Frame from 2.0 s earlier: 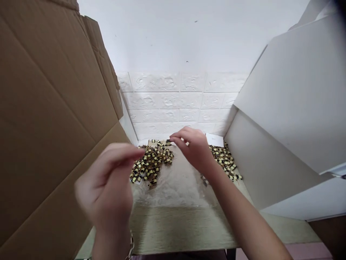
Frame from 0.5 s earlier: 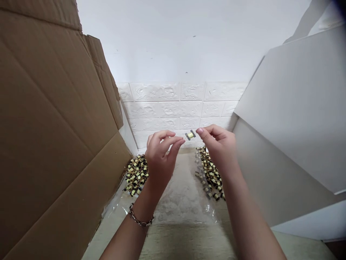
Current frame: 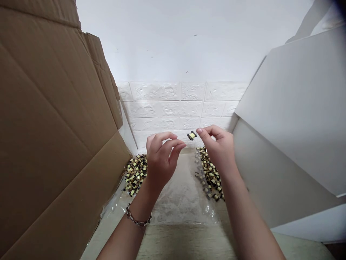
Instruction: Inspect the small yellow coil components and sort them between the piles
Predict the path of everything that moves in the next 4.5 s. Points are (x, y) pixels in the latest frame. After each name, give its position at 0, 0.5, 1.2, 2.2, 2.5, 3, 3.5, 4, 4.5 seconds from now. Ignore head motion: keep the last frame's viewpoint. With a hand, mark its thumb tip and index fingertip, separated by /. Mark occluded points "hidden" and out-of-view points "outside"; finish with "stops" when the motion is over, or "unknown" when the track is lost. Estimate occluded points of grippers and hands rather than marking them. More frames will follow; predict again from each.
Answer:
small yellow and black coil: (192, 136) (186, 144) hidden (176, 138) (176, 139) (175, 142) stops
left hand: (182, 145)/(182, 143) (182, 144)/(181, 137) (176, 142)/(176, 142) (160, 132)/(161, 135) (157, 132)/(159, 132) (179, 148)/(176, 141) (176, 145)/(174, 138) stops
right hand: (199, 129)/(198, 136) (188, 138)/(188, 143) (178, 145)/(179, 142) (184, 141)/(182, 150) (185, 142)/(184, 150) (183, 143)/(183, 151) (184, 146)/(184, 143) (190, 141)/(187, 144) (184, 150)/(181, 153)

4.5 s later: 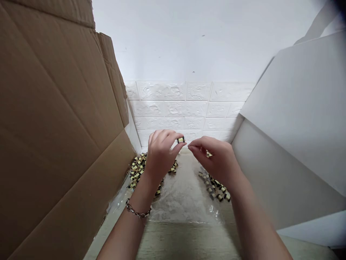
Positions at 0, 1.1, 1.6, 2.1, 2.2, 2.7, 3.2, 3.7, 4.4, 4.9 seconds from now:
small yellow and black coil: (181, 140) (184, 141) (186, 142) (183, 140) (183, 140) (184, 141) (189, 145) (185, 142) stops
left hand: (184, 142)/(182, 138) (189, 145)/(185, 139) (190, 145)/(187, 139) (189, 144)/(185, 138) (189, 144)/(184, 138) (189, 144)/(185, 139) (195, 148)/(191, 142) (191, 145)/(186, 139) unknown
right hand: (192, 148)/(189, 151) (203, 134)/(199, 132) (194, 137)/(192, 140) (196, 140)/(197, 141) (196, 140)/(197, 141) (198, 142)/(199, 145) (199, 138)/(200, 142) (198, 138)/(202, 126) (195, 137)/(194, 147) (196, 137)/(195, 148)

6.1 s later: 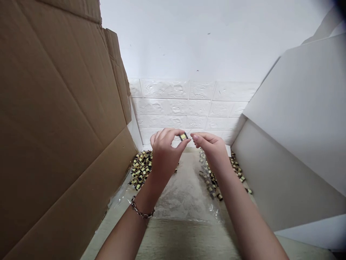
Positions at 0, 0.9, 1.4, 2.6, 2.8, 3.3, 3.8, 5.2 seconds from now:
small yellow and black coil: (183, 136) (186, 138) (188, 138) (189, 139) (190, 140) stops
left hand: (189, 139)/(184, 135) (193, 140)/(187, 136) (191, 140)/(189, 136) (195, 142)/(191, 137) (196, 143)/(192, 138) stops
right hand: (193, 136)/(191, 137) (196, 135)/(194, 140) (196, 134)/(197, 139) (207, 130)/(201, 134) (207, 133)/(204, 138) (207, 132)/(205, 138) (206, 134)/(204, 138) (203, 132)/(202, 142)

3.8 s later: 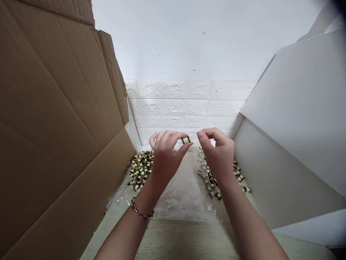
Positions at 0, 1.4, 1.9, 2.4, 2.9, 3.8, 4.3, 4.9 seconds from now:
left hand: (192, 142)/(187, 138) (193, 143)/(188, 139) (191, 143)/(189, 139) (190, 142)/(186, 137) (194, 144)/(182, 130) (190, 151)/(188, 142) (188, 150)/(188, 141) (188, 148)/(186, 140)
right hand: (201, 133)/(198, 138) (198, 131)/(197, 142) (187, 139)/(187, 143) (193, 133)/(191, 136) (197, 136)/(192, 131) (192, 144)/(189, 148) (191, 146)/(190, 152) (190, 146)/(190, 152)

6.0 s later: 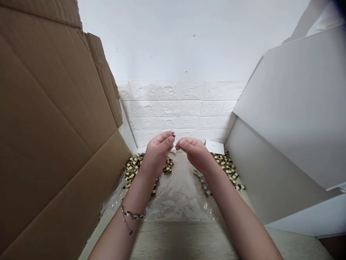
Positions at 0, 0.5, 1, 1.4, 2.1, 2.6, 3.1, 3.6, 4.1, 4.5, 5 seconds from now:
small yellow and black coil: (174, 136) (168, 134) (176, 139) (177, 140) (175, 139) (175, 139) (178, 143) (184, 144) (183, 147) (178, 143) (175, 141)
left hand: (174, 137)/(172, 134) (174, 136)/(168, 130) (182, 142)/(177, 136) (182, 142)/(178, 137) (179, 141)/(176, 134) (179, 143)/(172, 128) (183, 148)/(177, 129) (184, 151)/(183, 136) (184, 153)/(187, 141) (184, 149)/(181, 140) (181, 143)/(178, 137)
right hand: (179, 142)/(177, 147) (189, 136)/(189, 132) (188, 140)/(185, 138) (184, 142)/(184, 142) (178, 142)/(179, 145) (181, 140)/(178, 133) (181, 141)/(179, 141) (187, 135)/(182, 142) (180, 141)/(175, 147) (186, 133)/(176, 142) (187, 133)/(177, 139)

